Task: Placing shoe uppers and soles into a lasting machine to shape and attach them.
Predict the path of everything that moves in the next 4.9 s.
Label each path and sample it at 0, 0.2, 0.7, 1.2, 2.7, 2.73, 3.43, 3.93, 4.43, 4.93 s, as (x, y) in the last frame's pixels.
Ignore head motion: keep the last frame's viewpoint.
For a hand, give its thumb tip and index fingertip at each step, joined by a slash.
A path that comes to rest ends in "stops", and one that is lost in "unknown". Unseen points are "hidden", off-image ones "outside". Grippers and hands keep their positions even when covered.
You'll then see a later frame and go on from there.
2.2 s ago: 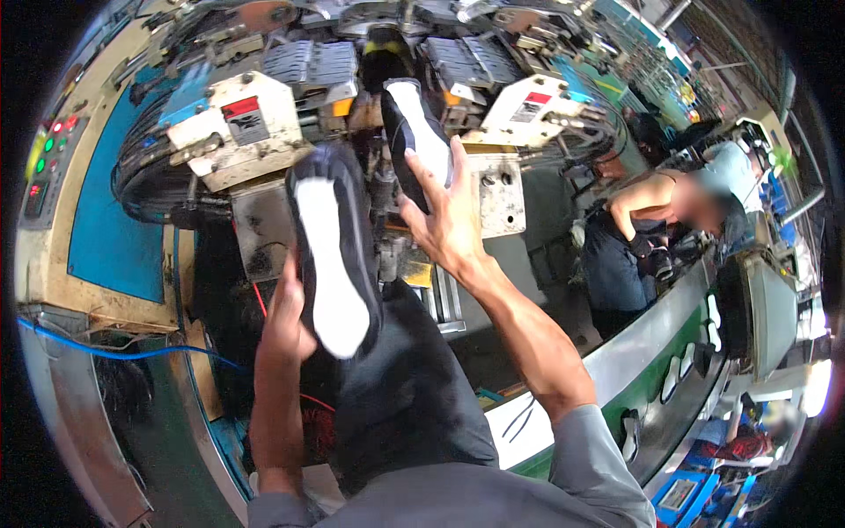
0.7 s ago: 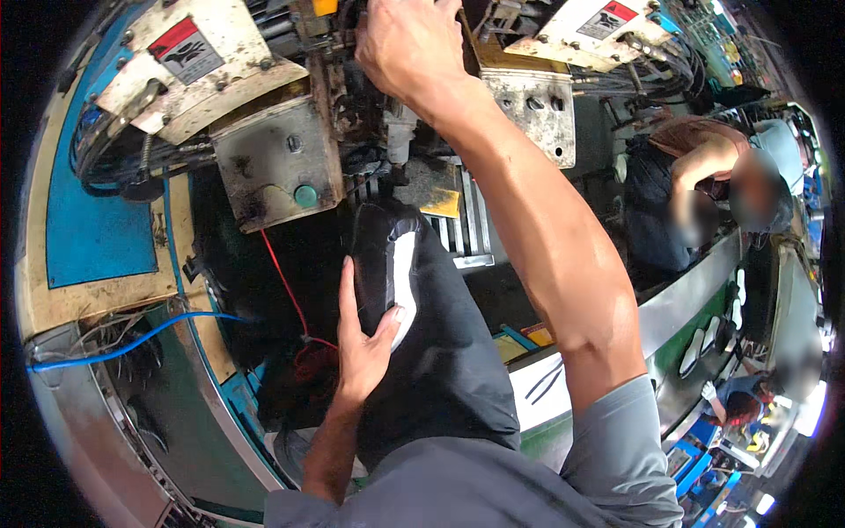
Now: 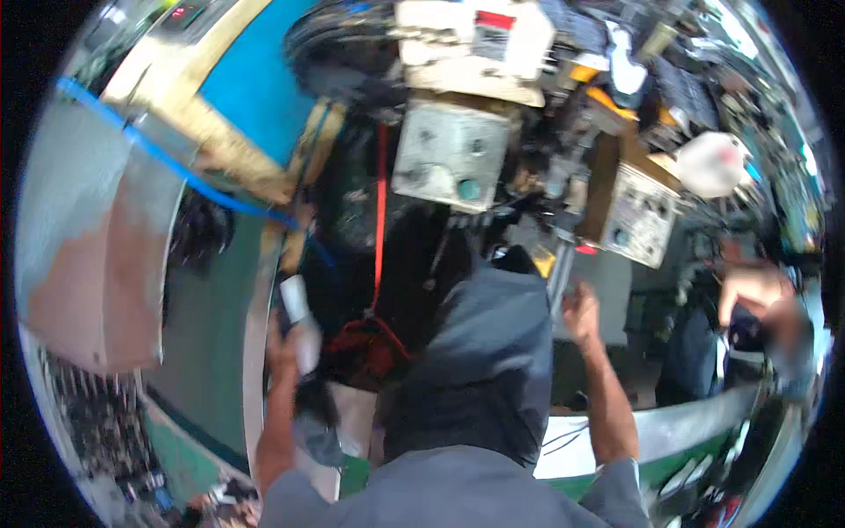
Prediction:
black shoe with white insole: (298, 325) (209, 341) (190, 320) (169, 293) (169, 293) (169, 293) (169, 293) hidden hidden hidden
black shoe with white insole: (625, 63) (625, 63) (625, 63) (625, 63) (625, 63) (625, 63) (625, 63) (611, 137) (630, 205) (516, 354)
left hand: (298, 330)/(274, 306) (232, 355)/(211, 343) (379, 258)/(388, 238) (538, 196)/(537, 199) (538, 199)/(531, 206) (538, 200)/(531, 206) (543, 221)/(535, 226) (569, 126)/(568, 129) (578, 204)/(586, 141) (486, 352)/(484, 286)
right hand: (567, 301)/(577, 276) (568, 327)/(575, 317) (511, 295)/(529, 277) (522, 292)/(534, 283) (524, 289)/(534, 281) (524, 289)/(534, 281) (522, 287)/(530, 281) (525, 289)/(533, 285) (562, 286)/(565, 276) (552, 260)/(542, 234)

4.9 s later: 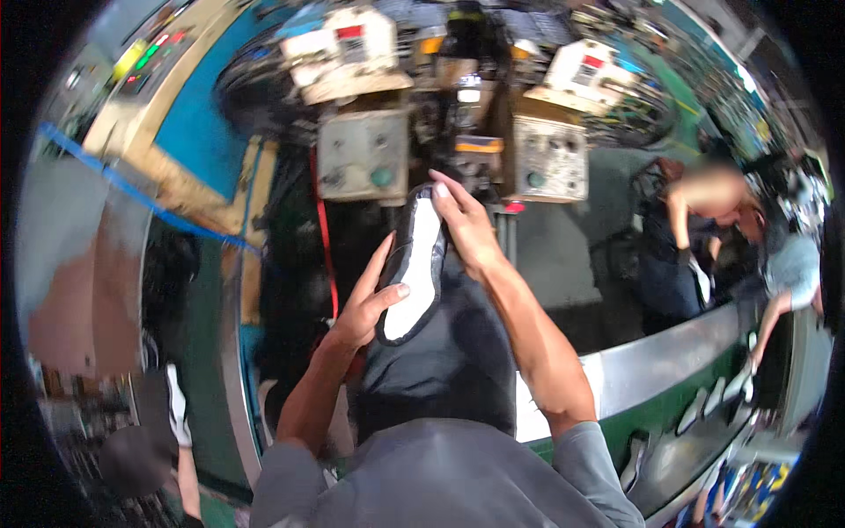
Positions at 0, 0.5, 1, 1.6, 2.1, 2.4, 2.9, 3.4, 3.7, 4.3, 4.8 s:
black shoe with white insole: (413, 264) (195, 358) (188, 389) stops
black shoe with white insole: hidden hidden hidden (628, 462) (625, 452) (602, 455) (549, 355) (490, 316) (480, 305) (480, 306) (473, 307)
metal lasting pliers: (556, 384) (556, 384) (556, 384) (556, 384) (556, 384) (556, 384) (556, 384) (556, 384) (564, 380) (508, 328) (474, 339)
left hand: (405, 287)/(395, 237) (227, 382)/(203, 358) (232, 362)/(230, 360) (394, 270)/(401, 259) (381, 262)/(386, 255) (486, 293)/(493, 287) (556, 299)/(567, 288) (440, 341)/(444, 310) (455, 343)/(442, 312) (456, 345)/(442, 311) (453, 350)/(440, 314)
right hand: (440, 193)/(433, 181) (484, 280)/(479, 277) (469, 292)/(464, 285) (592, 434)/(602, 430) (607, 466)/(632, 458) (595, 452)/(611, 459) (523, 369)/(548, 340) (559, 333)/(574, 322) (552, 377)/(568, 384) (510, 350)/(512, 364) (483, 351)/(495, 344)

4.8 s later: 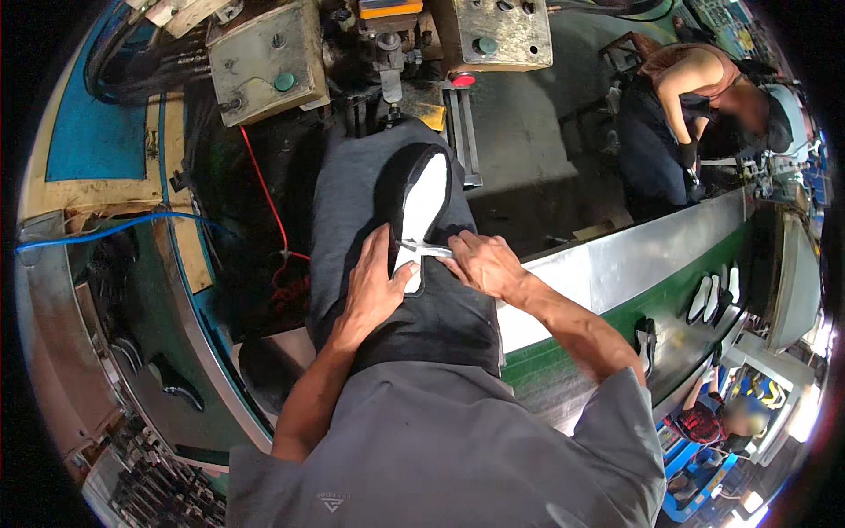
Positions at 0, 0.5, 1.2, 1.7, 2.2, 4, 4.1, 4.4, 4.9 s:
black shoe with white insole: (421, 215) (428, 215) (423, 216) (423, 212) (427, 215) (343, 241) (343, 242) (332, 226) (360, 176)
metal lasting pliers: (433, 249) (456, 250) (442, 229) (440, 225) (459, 207) (529, 297) stops
left hand: (411, 267)/(386, 226) (410, 243)/(392, 210) (406, 247)/(389, 211) (406, 247)/(391, 210) (412, 222)/(397, 195) (298, 198)/(296, 181) (292, 195)/(292, 182) (286, 184)/(288, 177) (286, 163)/(301, 146)
right hand: (447, 262)/(460, 250) (466, 261)/(480, 256) (455, 243)/(475, 240) (451, 245)/(470, 251) (475, 231)/(478, 208) (364, 252)/(398, 229) (358, 252)/(393, 229) (377, 288)/(329, 256) (398, 267)/(369, 218)

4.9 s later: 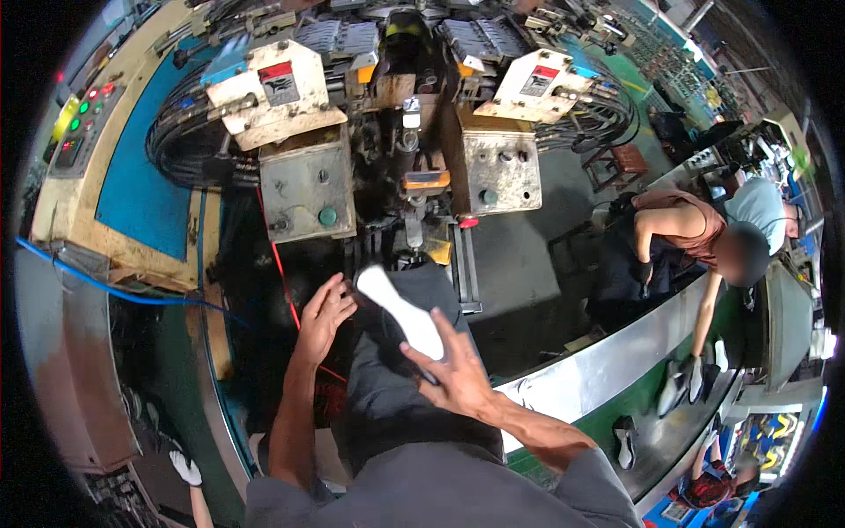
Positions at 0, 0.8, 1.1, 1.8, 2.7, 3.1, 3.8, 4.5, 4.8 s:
black shoe with white insole: (403, 317) (421, 115) (417, 118) (405, 57) (405, 49) stops
black shoe with white insole: (625, 441) (625, 441) (625, 441) (625, 441) (625, 441) (625, 441) (615, 443) (580, 395) (494, 363)
left hand: (332, 293)/(342, 279) (390, 298)/(386, 281) (387, 303)/(384, 286) (384, 303)/(382, 285) (372, 291)/(373, 278) (378, 297)/(377, 282) (375, 296)/(371, 281) (501, 318)/(516, 296) (480, 304)/(498, 283)
right hand: (424, 384)/(405, 347) (409, 180)/(412, 127) (399, 181)/(403, 132) (385, 99)/(390, 56) (506, 335)/(515, 314) (599, 459)/(618, 450) (587, 450)/(609, 458) (563, 400)/(567, 393) (477, 384)/(498, 344)

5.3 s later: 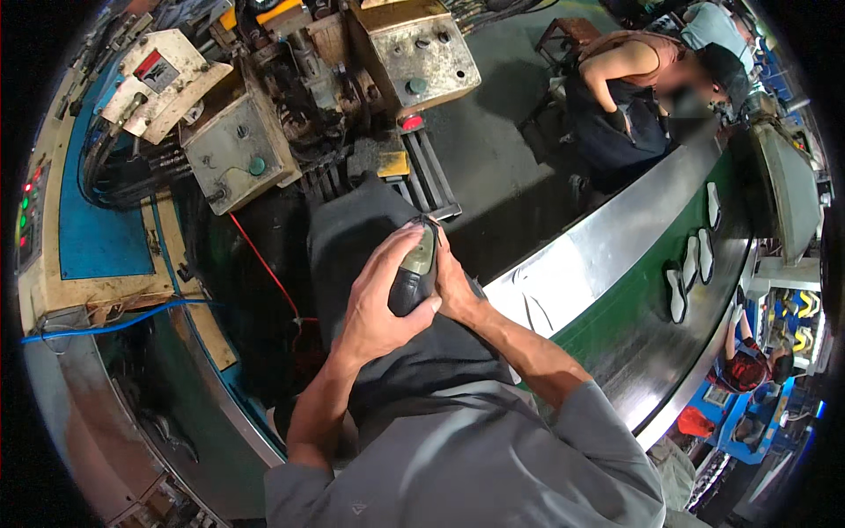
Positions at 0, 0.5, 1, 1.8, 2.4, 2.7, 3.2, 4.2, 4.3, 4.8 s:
black shoe with white insole: outside outside outside outside outside (297, 45) (261, 225) (329, 252) (329, 239) (306, 194)
black shoe with white insole: (413, 271) (404, 233) (408, 241) (409, 224) (430, 152) (373, 34) (294, 21) outside stops
left hand: (429, 300)/(421, 231) (416, 274)/(397, 191) (373, 200)/(376, 186) (404, 262)/(388, 238) (267, 119)/(260, 114) (287, 36)/(293, 33) (249, 240)/(267, 222) (325, 263)/(315, 246) (328, 255)/(317, 237) (319, 227)/(292, 194)
right hand: (419, 280)/(429, 218) (420, 279)/(430, 202) (431, 312)/(405, 275) (418, 297)/(430, 233) (445, 235)/(435, 188) (393, 127)/(374, 70) (300, 92)/(286, 48) (263, 35)/outside (262, 23)/outside (262, 52)/(264, 21)

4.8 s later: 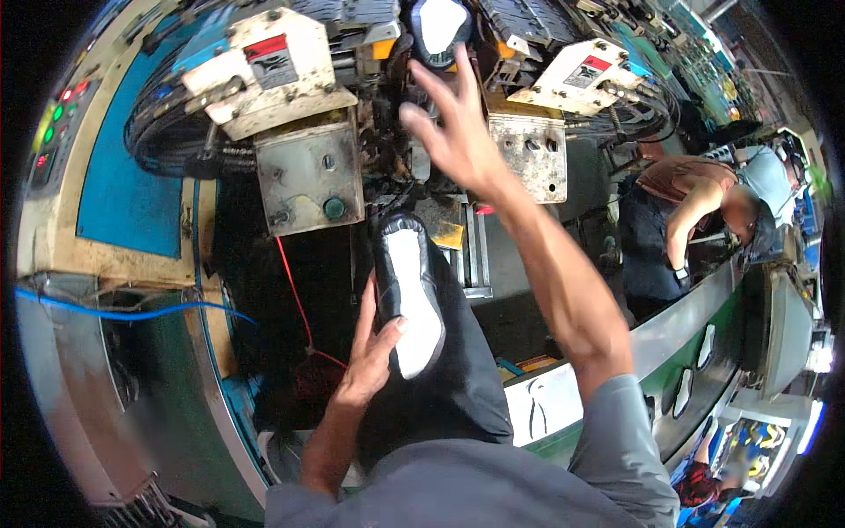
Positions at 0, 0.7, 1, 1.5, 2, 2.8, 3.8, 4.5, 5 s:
black shoe with white insole: (409, 297) (214, 407) (192, 454) hidden hidden hidden hidden hidden hidden
black shoe with white insole: (650, 409) (650, 409) (650, 409) (650, 409) (650, 409) (637, 424) (524, 394) (480, 372) (473, 359)
left hand: (405, 325)/(378, 272) (243, 425)/(208, 415) (231, 449)/(217, 439) (368, 292)/(371, 276) (367, 282)/(369, 265) (303, 300)/(305, 296) (512, 329)/(530, 316) (450, 308)/(455, 288) (448, 304)/(441, 281)
right hand: (407, 111)/(416, 69) (403, 329)/(399, 321) (407, 332)/(401, 323) (548, 346)/(546, 338) (563, 471)/(572, 476) (613, 428)/(636, 422) (500, 395)/(525, 347) (470, 374)/(472, 346) (452, 413)/(453, 375)

